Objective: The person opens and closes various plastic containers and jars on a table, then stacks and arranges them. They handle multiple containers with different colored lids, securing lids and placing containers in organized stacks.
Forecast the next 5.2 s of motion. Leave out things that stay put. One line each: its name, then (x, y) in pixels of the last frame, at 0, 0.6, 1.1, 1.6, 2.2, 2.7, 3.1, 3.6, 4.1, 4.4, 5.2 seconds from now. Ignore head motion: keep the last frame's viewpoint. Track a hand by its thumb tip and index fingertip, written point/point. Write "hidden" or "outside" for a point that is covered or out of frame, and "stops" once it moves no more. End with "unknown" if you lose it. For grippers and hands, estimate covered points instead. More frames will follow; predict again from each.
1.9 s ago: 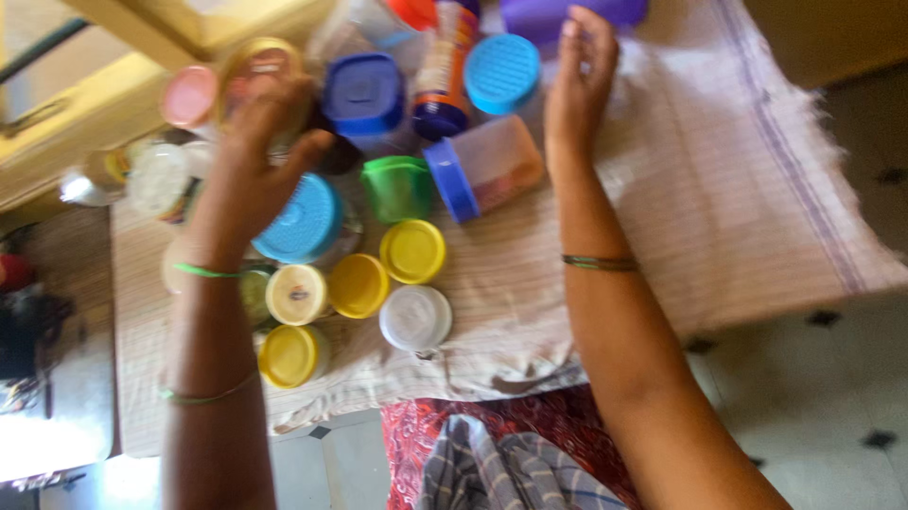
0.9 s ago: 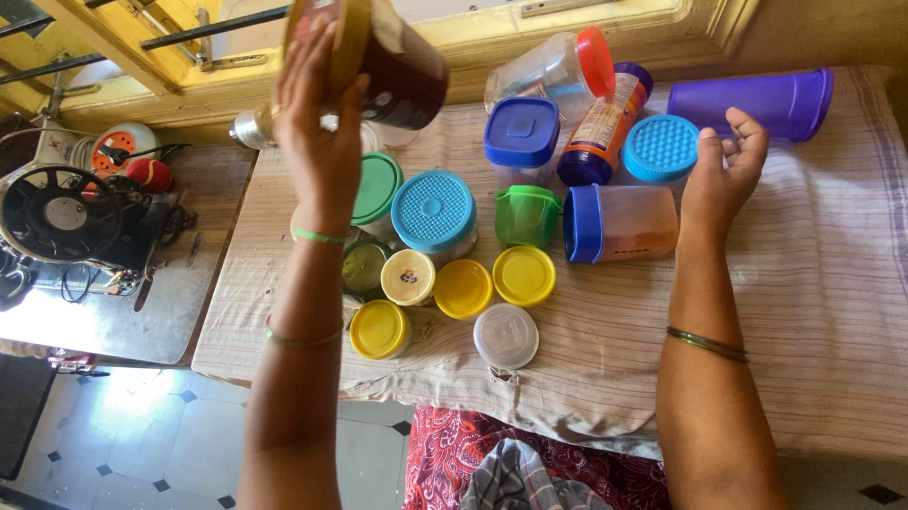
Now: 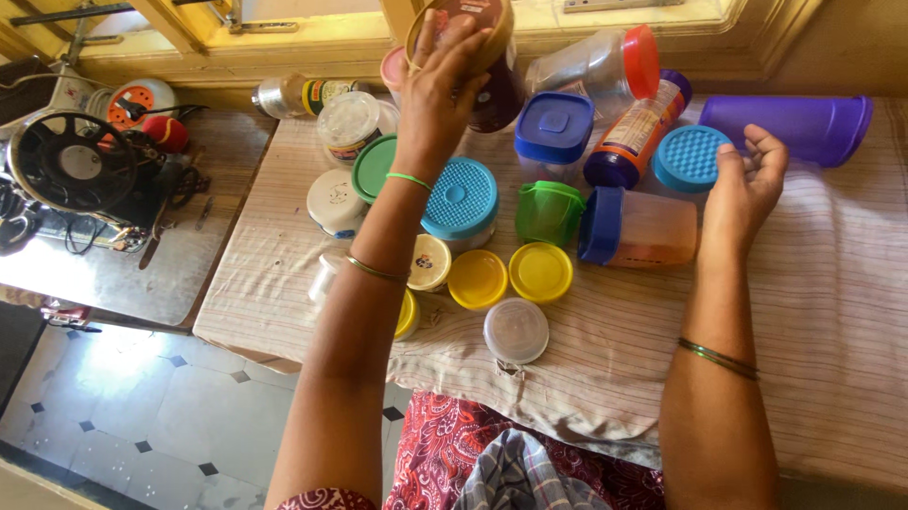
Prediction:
brown ice cream tub with gold rim: (475, 64) (468, 120) stops
wide clear jar with light blue lid: (460, 203) (460, 203) (460, 203) (466, 198) (387, 131) (385, 141) (391, 140) (392, 132) (243, 114) (179, 149) (161, 120)
clear jar with green lid: (375, 170) (375, 170) (393, 167) (368, 192) (368, 192) (386, 208) (390, 212) (395, 208) (280, 175) (217, 203) (211, 161)
left hand: (484, 78)/(483, 31) (455, 140)/(441, 72) (416, 207)/(396, 134) (486, 245)/(468, 166) (412, 160)/(360, 81) (406, 215)/(331, 133) (410, 213)/(364, 151) (411, 200)/(374, 153) (300, 166)/(273, 134) (245, 188)/(169, 183) (246, 185)/(188, 172)
right hand: (726, 147)/(749, 128) (730, 149)/(754, 129) (726, 147)/(747, 129) (724, 148)/(742, 130) (726, 147)/(741, 131) (721, 144)/(735, 128) (716, 146)/(728, 129) (708, 147)/(721, 131) (725, 150)/(741, 127) stops

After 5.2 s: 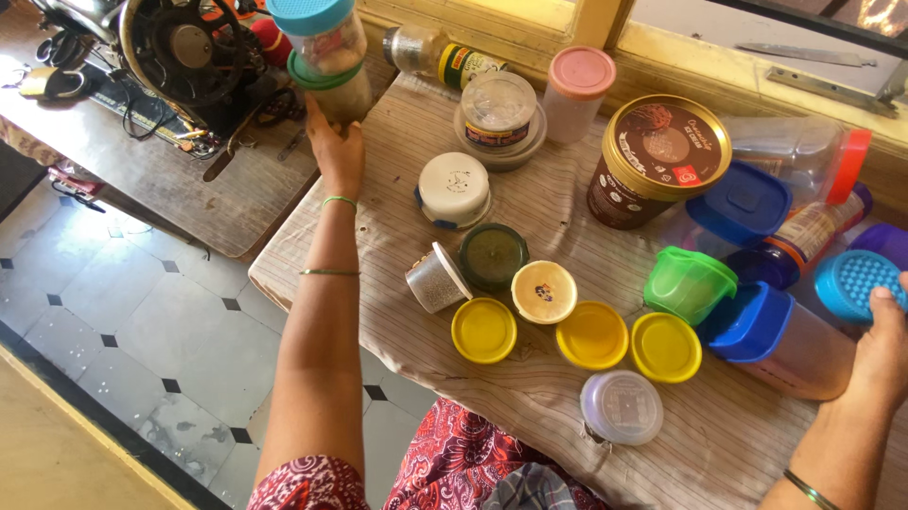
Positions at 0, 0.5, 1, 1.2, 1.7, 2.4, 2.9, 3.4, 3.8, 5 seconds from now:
blue-lidded square container with orange contents: (777, 340) (777, 340) (777, 340) (739, 345) outside (883, 273) (840, 243) (816, 245) (818, 180) (270, 76)
clear square container with blue lid: (731, 210) (731, 210) (731, 210) (731, 210) (731, 210) (745, 235) (730, 249) (730, 272) (758, 257) (311, 129)
left hand: (355, 126)/(305, 91) (504, 193)/(493, 137) (682, 416)/(704, 369) (678, 423)/(693, 368) (699, 407)/(725, 343) (738, 295)/(754, 283) (741, 298)/(768, 209) (755, 304)/(776, 193) (785, 278)/(770, 155) (318, 118)/(228, 84)
right hand: (877, 301)/(898, 278) (854, 299)/(882, 285) (844, 325)/(904, 311) (726, 385)/(780, 316) (868, 368)/outside (810, 323)/outside (779, 290)/outside (783, 305)/outside (892, 334)/outside (863, 317)/(832, 288)

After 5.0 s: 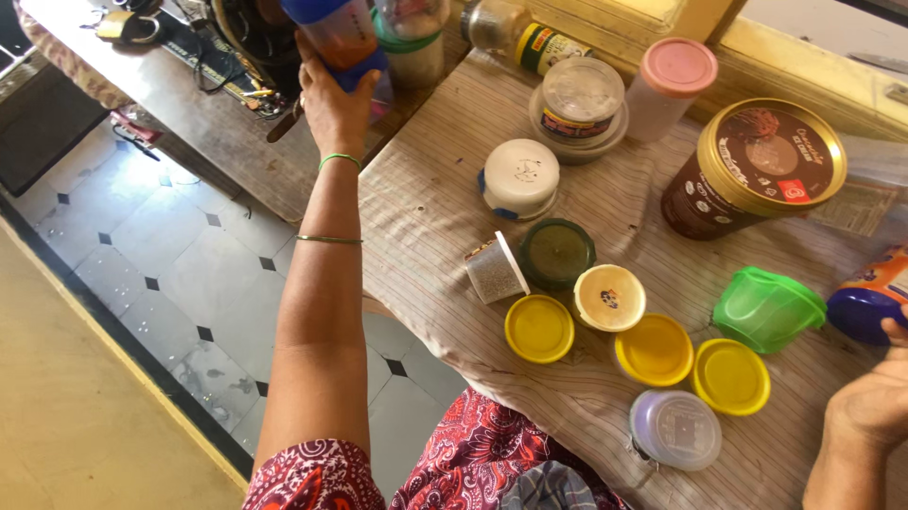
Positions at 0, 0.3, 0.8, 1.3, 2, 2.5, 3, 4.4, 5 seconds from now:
blue-lidded square container with orange contents: (333, 28) (328, 15) (423, 106) stops
clear square container with blue lid: (367, 91) (361, 75) (403, 130) stops
bright green plastic container: (766, 310) (766, 310) (766, 310) (766, 310) (766, 310) (777, 346) (840, 365) (891, 384) (891, 384)
small container with yellow lid: (654, 350) (654, 350) (654, 350) (654, 350) (654, 350) (654, 350) (662, 369) (735, 362) (728, 356)
small translucent container with grey lid: (675, 431) (675, 431) (675, 431) (675, 431) (675, 431) (675, 431) (675, 431) (675, 431) (671, 392)
left hand: (376, 80)/(290, 32) (369, 91)/(292, 38) (522, 277)/(474, 205) (721, 484)/(760, 446) (703, 467)/(726, 416) (700, 458)/(715, 399) (699, 434)/(693, 373) (696, 424)/(680, 353) (677, 434)/(678, 358)
right hand: outside outside outside outside (839, 351)/(884, 327) (752, 358)/(825, 321) (789, 363)/(836, 362) (708, 409)/(726, 342) (704, 406)/(735, 327)

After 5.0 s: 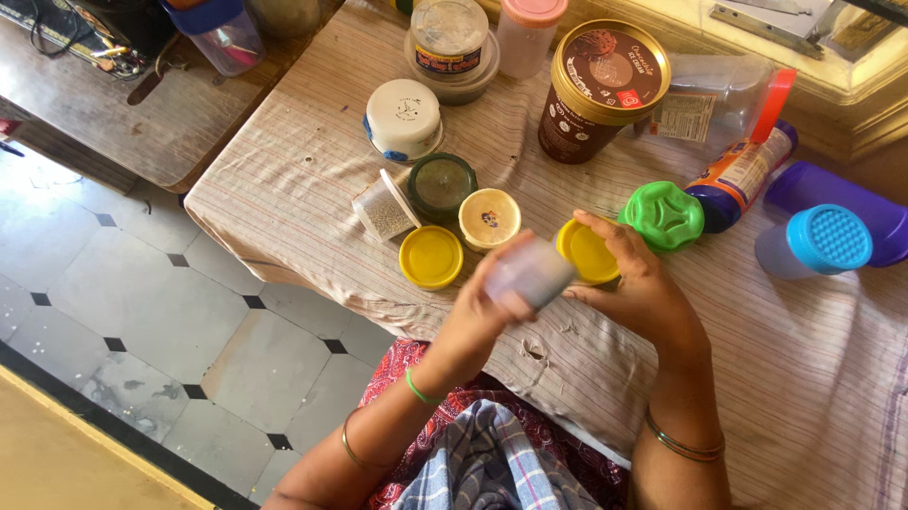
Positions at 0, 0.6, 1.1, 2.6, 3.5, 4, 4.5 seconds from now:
small container with yellow lid: (582, 272) hidden hidden (545, 263) (424, 260) (186, 136) (165, 64)
small container with yellow lid: (589, 249) hidden hidden (573, 256) (426, 237) (166, 110) (144, 41)
small container with yellow lid: (430, 258) (430, 258) (430, 258) (514, 284) (423, 277) (203, 157) (186, 89)
small translucent container with grey lid: (528, 278) (582, 244) (598, 242) (626, 245) (431, 184) (137, 71) (124, 24)
left hand: (526, 306)/(531, 246) (546, 234)/(541, 198) (584, 256)/(562, 192) (533, 319)/(503, 237) (462, 277)/(376, 207) (245, 158)/(123, 116) (219, 95)/(100, 50)
right hand: (569, 294)/(581, 214) (567, 288)/(587, 211) (566, 285)/(633, 190) (567, 306)/(658, 194) (595, 282)/(647, 189) (563, 255)/(601, 185) (563, 247)/(595, 181)

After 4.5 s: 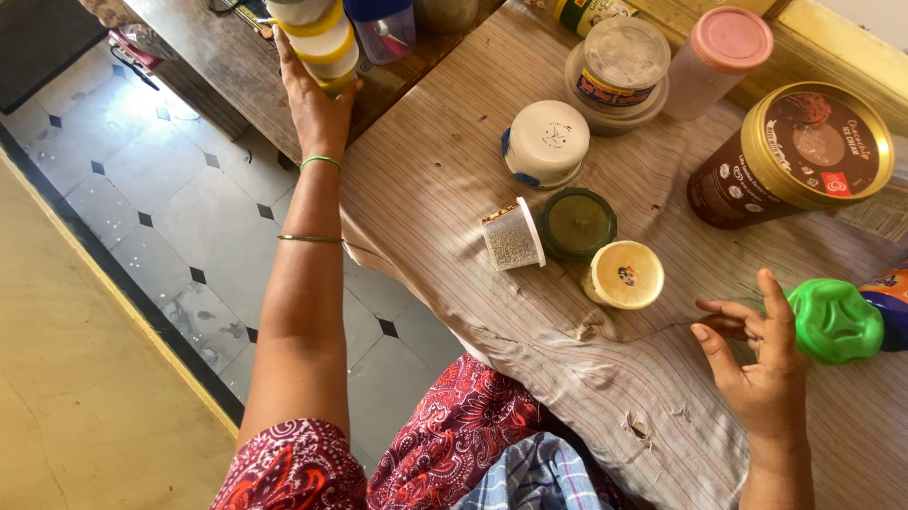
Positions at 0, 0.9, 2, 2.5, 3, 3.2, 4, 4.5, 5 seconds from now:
small container with yellow lid: (336, 76) (333, 75) (352, 85) stops
small translucent container with grey lid: (299, 7) (294, 11) outside stops
white round tub with clear bluish lid: (546, 143) (546, 143) (546, 143) (546, 143) (543, 146) (541, 144) (559, 166) (552, 160) (413, 139)
left hand: (360, 84)/(271, 28) (350, 78)/(265, 28) (621, 317)/(675, 249) (656, 328)/(718, 241) (502, 137)/(501, 126) (495, 143)/(495, 132) (534, 144)/(536, 124) (511, 144)/(499, 138) (373, 157)/(364, 151)
right hand: (700, 326)/(766, 268) (693, 326)/(753, 267) (691, 335)/(746, 274) (684, 340)/(734, 280) (688, 343)/(741, 282) (687, 343)/(737, 282) (688, 342)/(735, 283) (689, 343)/(726, 284) (686, 340)/(712, 287)

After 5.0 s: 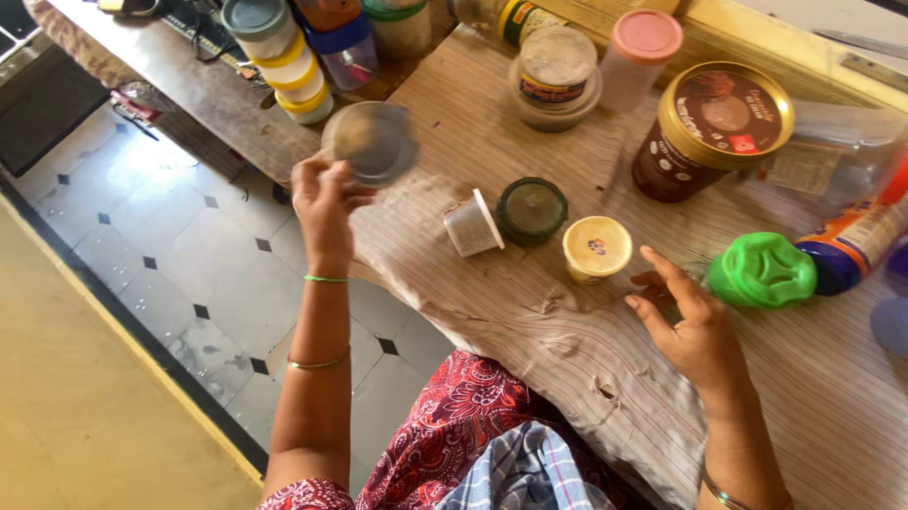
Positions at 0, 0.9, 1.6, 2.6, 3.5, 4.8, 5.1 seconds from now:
white round tub with clear bluish lid: (369, 143) (262, 136) stops
dark green round container: (531, 211) (531, 211) (525, 189) (393, 224) (252, 113) (228, 94) (228, 94)
small clear cup with white lid: (472, 224) (472, 224) (472, 224) (472, 224) (472, 224) (306, 48) hidden
left hand: (339, 165)/(331, 161) (440, 179)/(430, 140) (524, 226)/(516, 150) (438, 248)/(366, 195) (300, 130)/(214, 83) (343, 72)/(267, 26) unknown

